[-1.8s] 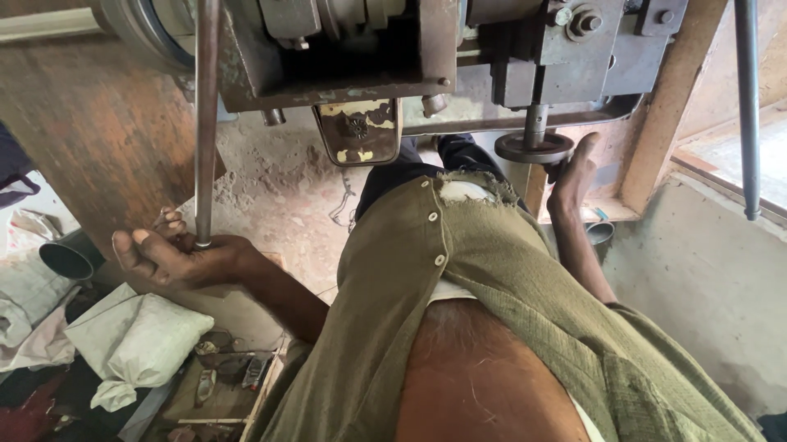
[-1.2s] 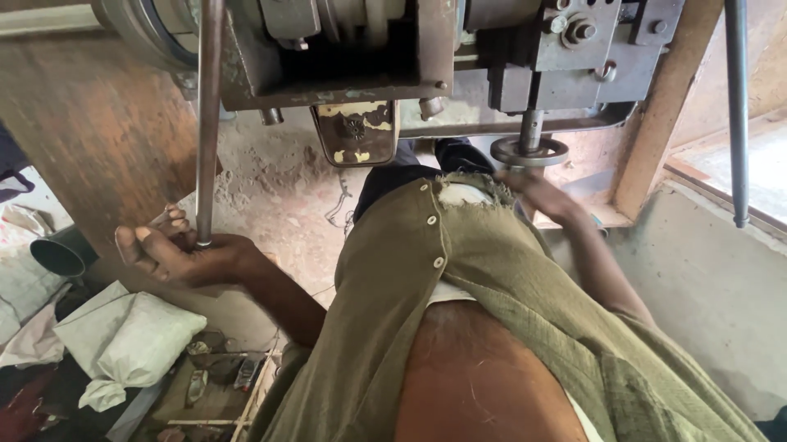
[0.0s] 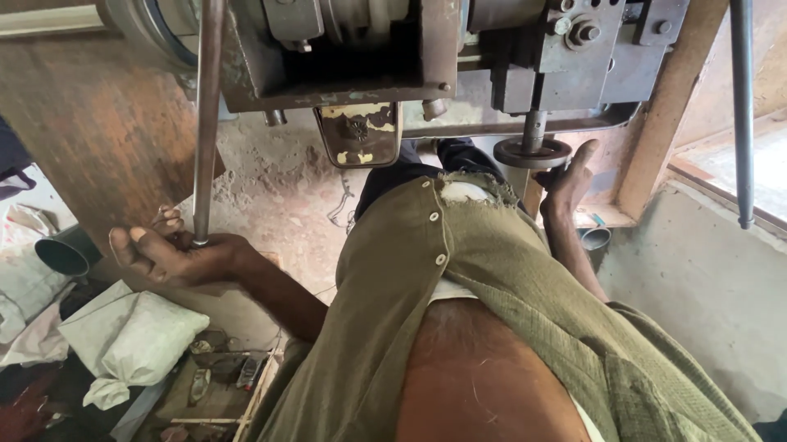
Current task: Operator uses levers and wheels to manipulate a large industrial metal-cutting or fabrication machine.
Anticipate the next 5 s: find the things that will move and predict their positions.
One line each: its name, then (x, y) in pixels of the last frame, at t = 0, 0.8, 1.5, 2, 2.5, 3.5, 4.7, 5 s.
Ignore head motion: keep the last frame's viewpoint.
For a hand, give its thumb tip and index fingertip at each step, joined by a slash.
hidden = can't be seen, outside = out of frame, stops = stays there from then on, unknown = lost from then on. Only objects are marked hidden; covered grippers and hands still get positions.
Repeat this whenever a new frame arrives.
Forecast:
long steel lever: (207, 123) (211, 123) (225, 124) (202, 118) stops
left hand: (149, 231)/(143, 219) (141, 244)/(130, 223) (171, 239)/(149, 225) (165, 231)/(130, 229) (140, 243)/(122, 227) (167, 217)/(158, 213) (164, 227)/(143, 223) (151, 227)/(138, 222)
right hand: (598, 145)/(550, 149) (545, 152)/(523, 170) (525, 162)/(509, 148) (540, 150)/(537, 138) (598, 147)/(552, 150) (505, 152)/(505, 146) (511, 163)/(507, 156) (596, 144)/(550, 150)

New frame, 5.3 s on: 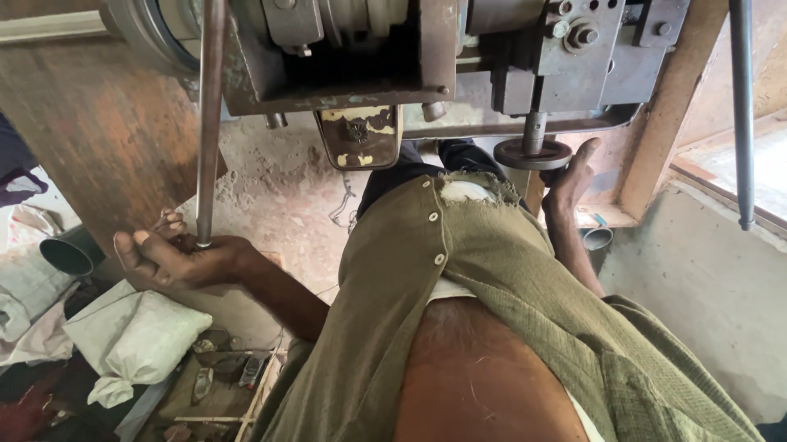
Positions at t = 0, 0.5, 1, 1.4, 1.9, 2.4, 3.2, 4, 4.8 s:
left hand: (179, 228)/(148, 221) (146, 248)/(135, 226) (186, 223)/(155, 236) (169, 233)/(136, 227) (155, 241)/(147, 224) (137, 243)/(134, 227) (165, 238)/(147, 220) (169, 226)/(160, 221) (158, 232)/(159, 217)
right hand: (600, 144)/(550, 146) (512, 156)/(509, 163) (501, 172)/(503, 162) (505, 175)/(506, 157) (521, 169)/(513, 176) (602, 150)/(553, 150) (507, 167)/(502, 160) (505, 171)/(508, 160) (606, 145)/(553, 145)

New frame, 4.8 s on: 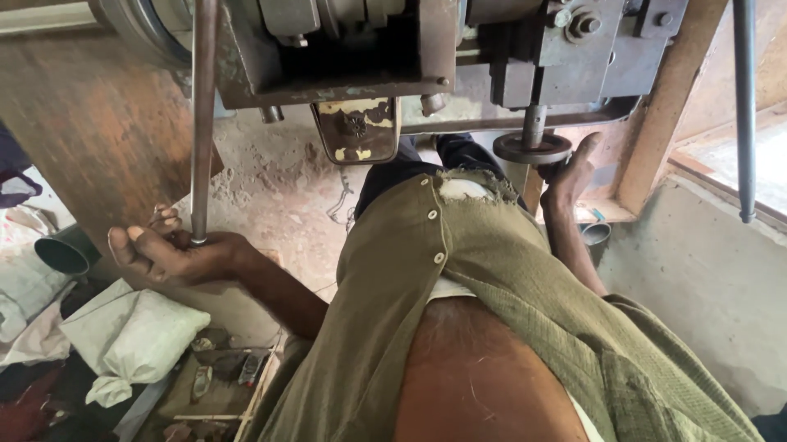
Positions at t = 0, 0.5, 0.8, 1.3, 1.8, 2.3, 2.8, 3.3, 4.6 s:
left hand: (150, 233)/(151, 217) (168, 231)/(152, 222) (156, 231)/(146, 228) (184, 225)/(149, 240) (158, 229)/(131, 236) (135, 248)/(123, 228) (147, 239)/(148, 217) (159, 222)/(143, 219) (134, 247)/(134, 218)
right hand: (601, 138)/(549, 140) (600, 135)/(544, 140) (496, 160)/(497, 154) (499, 165)/(496, 155) (529, 166)/(525, 164) (583, 142)/(544, 139) (604, 141)/(548, 142) (507, 153)/(504, 156) (502, 163)/(504, 159)

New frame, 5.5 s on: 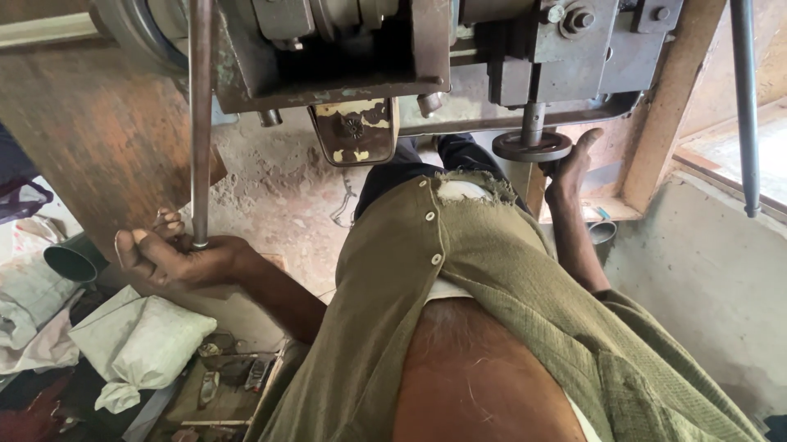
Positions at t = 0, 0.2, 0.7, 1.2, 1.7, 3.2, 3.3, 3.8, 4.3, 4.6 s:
left hand: (149, 232)/(149, 221) (159, 233)/(169, 224) (173, 218)/(147, 236) (152, 230)/(138, 225) (158, 234)/(140, 226) (182, 224)/(152, 242) (190, 229)/(166, 223) (167, 228)/(133, 238) (150, 233)/(144, 219) (142, 248)/(127, 223)
right hand: (600, 134)/(545, 136) (533, 149)/(520, 158) (506, 171)/(496, 167) (496, 168)/(511, 147) (557, 149)/(533, 155) (488, 160)/(489, 147) (504, 157)/(496, 145) (544, 162)/(533, 151) (591, 138)/(548, 138) (600, 137)/(547, 140)

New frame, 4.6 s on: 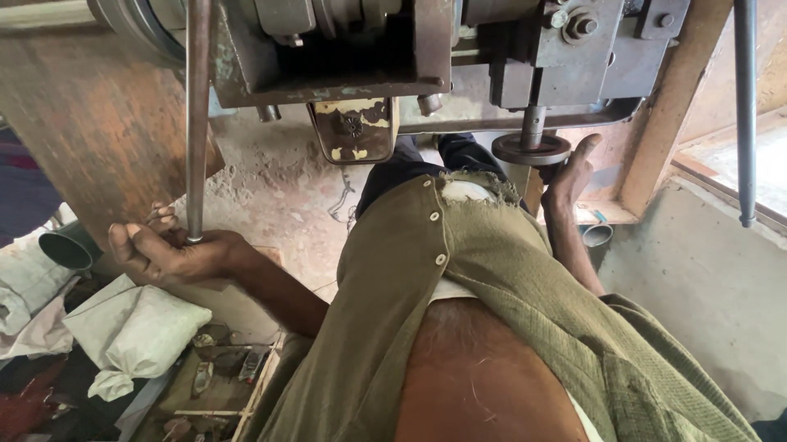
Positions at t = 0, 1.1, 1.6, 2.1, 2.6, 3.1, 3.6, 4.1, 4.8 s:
left hand: (137, 242)/(123, 216) (167, 225)/(138, 228) (149, 213)/(149, 214) (148, 233)/(140, 211) (152, 226)/(157, 215) (165, 214)/(143, 227) (166, 219)/(145, 227) (147, 235)/(143, 212) (150, 229)/(155, 222)
right hand: (601, 140)/(547, 142) (501, 171)/(505, 155) (498, 166)/(509, 151) (547, 149)/(517, 160) (604, 138)/(553, 149) (527, 155)/(518, 157) (502, 163)/(502, 153) (515, 164)/(520, 150) (599, 139)/(550, 141)

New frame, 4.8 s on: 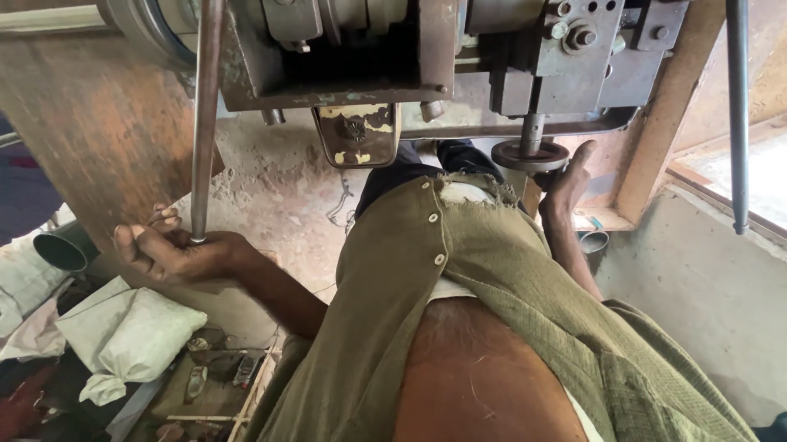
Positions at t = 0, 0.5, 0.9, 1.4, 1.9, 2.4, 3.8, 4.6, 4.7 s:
long steel lever: (204, 120) (207, 120) (208, 118) (221, 121) (205, 117) (213, 121) (211, 118) stops
left hand: (151, 229)/(157, 223) (161, 224)/(136, 234) (170, 221)/(140, 223) (173, 231)/(166, 216) (161, 224)/(158, 213) (155, 224)/(154, 220) (181, 219)/(148, 228) (145, 233)/(149, 215) (144, 237)/(145, 217)
right hand: (594, 147)/(547, 148) (596, 144)/(546, 148) (502, 153)/(504, 150) (515, 165)/(507, 153) (548, 156)/(541, 143) (592, 153)/(548, 159) (502, 173)/(501, 159) (491, 172)/(498, 162) (512, 164)/(510, 150)

